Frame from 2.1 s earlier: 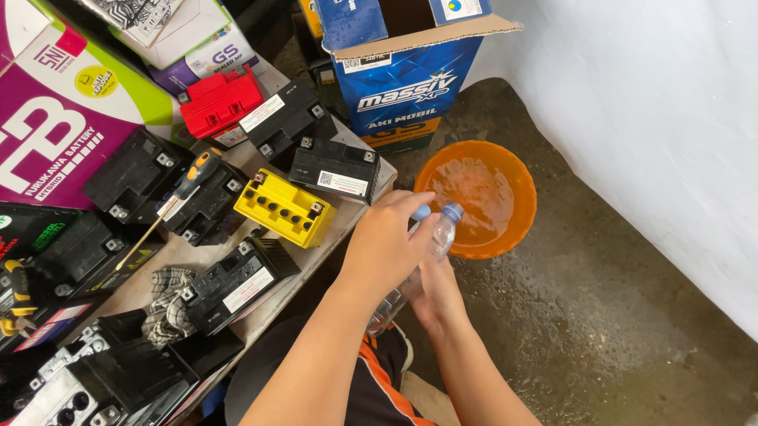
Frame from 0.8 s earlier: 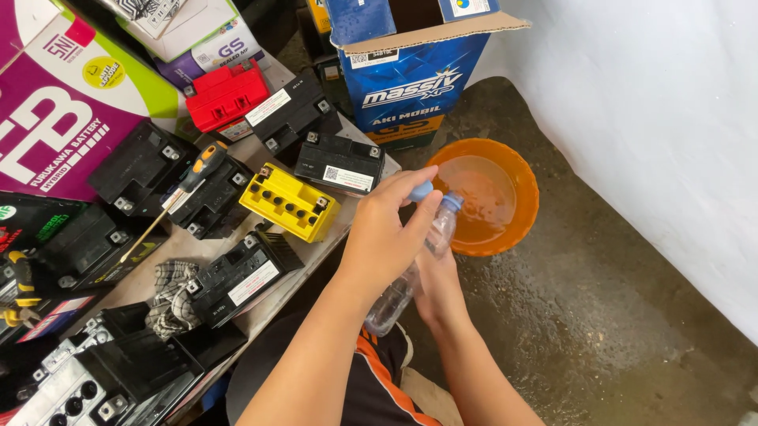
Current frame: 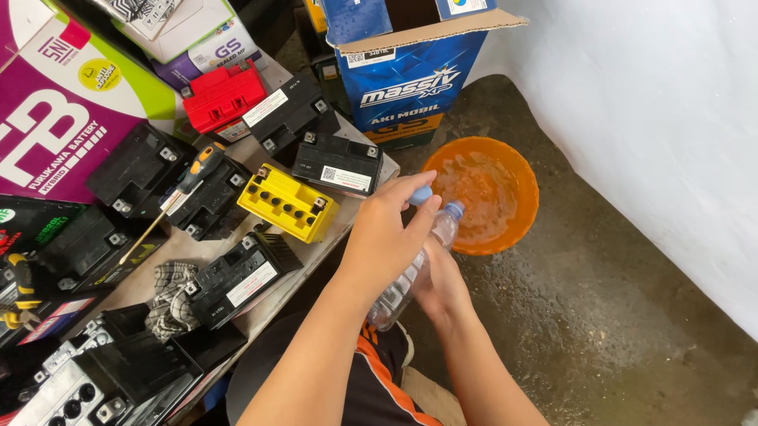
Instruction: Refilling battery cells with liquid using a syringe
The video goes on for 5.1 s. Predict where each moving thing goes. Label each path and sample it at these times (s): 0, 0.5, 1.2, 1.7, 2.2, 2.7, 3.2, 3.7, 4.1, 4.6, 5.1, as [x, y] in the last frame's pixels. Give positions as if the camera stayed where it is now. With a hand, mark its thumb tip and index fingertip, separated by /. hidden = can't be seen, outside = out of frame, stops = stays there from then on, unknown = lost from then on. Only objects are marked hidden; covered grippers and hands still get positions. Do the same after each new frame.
clear plastic bottle: [415, 269] [414, 268] [416, 266] [434, 247] [424, 251] [411, 253] [397, 261] [395, 274] [380, 264] [390, 249] hidden
light blue bottle cap: [420, 195] [419, 194] [418, 195] [418, 188] [419, 188] [403, 200] [387, 210] [368, 222] [379, 225] hidden hidden
left hand: [437, 198]/[436, 174] [437, 197]/[433, 170] [436, 195]/[432, 176] [433, 190]/[429, 168] [435, 191]/[435, 161] [412, 205]/[419, 178] [398, 216]/[407, 188] [382, 240]/[381, 197] [394, 240]/[395, 187] [385, 216]/[371, 161] [382, 218]/[378, 170]
right hand: [410, 228]/[402, 227] [412, 225]/[399, 227] [419, 225]/[407, 225] [403, 235]/[443, 211] [379, 252]/[427, 210] [364, 253]/[413, 212] [352, 279]/[378, 220] [368, 301]/[364, 242] [367, 292]/[384, 188] [363, 248]/[369, 224] [375, 250]/[379, 227]

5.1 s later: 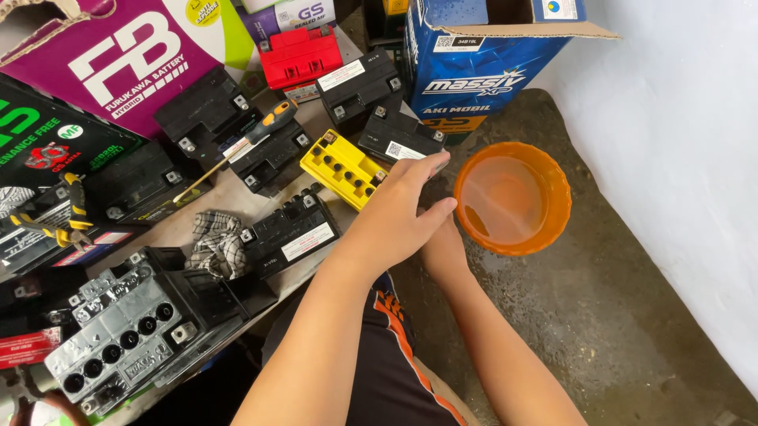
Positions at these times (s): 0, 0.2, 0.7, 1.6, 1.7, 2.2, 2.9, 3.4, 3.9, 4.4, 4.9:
left hand: [450, 203]/[448, 157] [447, 207]/[444, 162] [453, 215]/[455, 174] outside outside outside/[66, 295] outside/[74, 253] outside/[97, 246] outside/[97, 248] outside/[92, 242] outside/[97, 232]
right hand: [412, 238]/[417, 216] [422, 241]/[425, 219] [442, 245]/[440, 218] [244, 325]/[218, 286] [200, 350]/[170, 318] [253, 253]/[247, 211] [230, 225]/[242, 212] [227, 219]/[264, 211] [231, 222]/[267, 222] [196, 223]/[250, 226] [209, 224]/[227, 227]

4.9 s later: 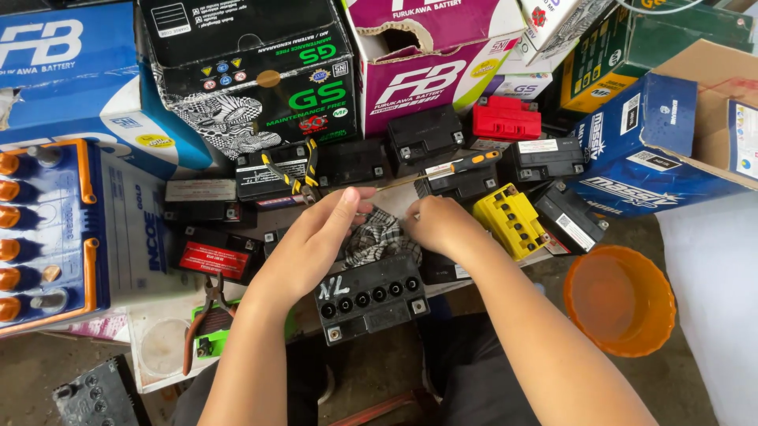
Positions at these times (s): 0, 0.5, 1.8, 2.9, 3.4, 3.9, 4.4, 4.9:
clear plastic syringe: hidden hidden [455, 215] [626, 303] [620, 311] [600, 307] [606, 312] [607, 312]
left hand: [352, 188]/[375, 196] [352, 191]/[369, 200] [362, 210]/[367, 174] [635, 326]/[621, 321] [616, 321]/[613, 317] [598, 309]/[608, 313] [601, 314]/[618, 321] [601, 310]/[607, 323]
right hand: [409, 217]/[405, 224] [397, 219]/[399, 212] [449, 223]/[438, 213] [629, 324]/[629, 312] [613, 320]/[625, 323] [593, 314]/[604, 314] [598, 319]/[607, 316] [593, 323]/[600, 318]

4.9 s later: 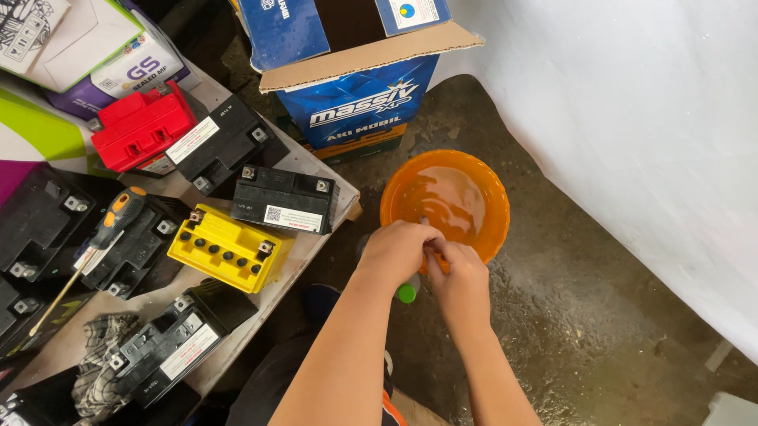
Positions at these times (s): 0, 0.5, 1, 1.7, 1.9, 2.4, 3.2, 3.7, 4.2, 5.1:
clear plastic syringe: [429, 238] hidden hidden [428, 248] [427, 249] [432, 255] [419, 284] [230, 372] outside outside
left hand: [415, 244]/[427, 256] [418, 243]/[426, 257] [419, 247]/[430, 253] [416, 246]/[438, 248] [416, 244]/[438, 247] [421, 251]/[440, 243] [388, 284]/[412, 226] outside/[113, 384] outside outside
right hand: [428, 253]/[431, 245] [428, 252]/[432, 248] [427, 255]/[431, 249] [430, 260]/[431, 258] [432, 262]/[430, 260] [436, 267]/[434, 269] [452, 307]/[445, 276] [226, 409]/[196, 365] outside outside

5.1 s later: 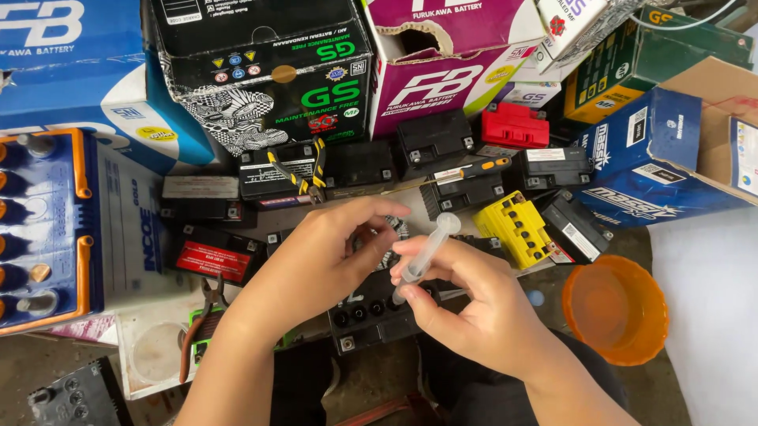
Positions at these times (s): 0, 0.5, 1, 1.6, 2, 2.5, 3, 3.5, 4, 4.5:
clear plastic syringe: [426, 254] [419, 282] [415, 290] [415, 311] [415, 301] [413, 302] [416, 300] [413, 300] stops
left hand: [392, 236]/[409, 219] [398, 228]/[416, 210] [402, 254]/[422, 225] [398, 251]/[414, 207] [419, 237]/[438, 212] [420, 263]/[458, 234] [417, 263]/[452, 237] stops
right hand: [407, 290]/[398, 251] [401, 302]/[388, 281] [397, 304]/[387, 282] [398, 319]/[389, 286] [401, 311]/[439, 286] [402, 316]/[429, 279] [405, 313]/[426, 292] [407, 314]/[424, 285] [405, 315]/[417, 289] [405, 316]/[419, 290]

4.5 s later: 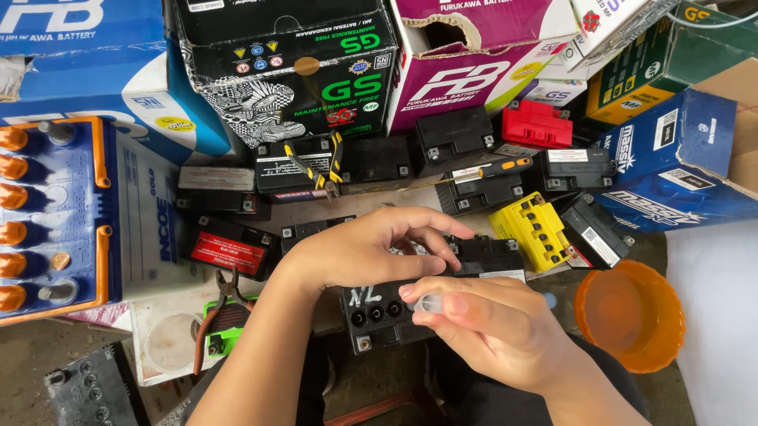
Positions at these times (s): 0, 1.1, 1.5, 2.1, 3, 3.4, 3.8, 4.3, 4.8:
clear plastic syringe: [429, 304] [421, 306] [418, 307] [416, 307] [414, 307] [413, 307] [413, 309] [424, 313] [435, 313]
right hand: [424, 318]/[445, 296] [426, 319]/[435, 300] [425, 318]/[433, 301] [424, 317]/[430, 303] [424, 317]/[425, 305] [423, 318]/[425, 304] [420, 324]/[424, 312] [411, 320]/[419, 298] [427, 316]/[425, 295]

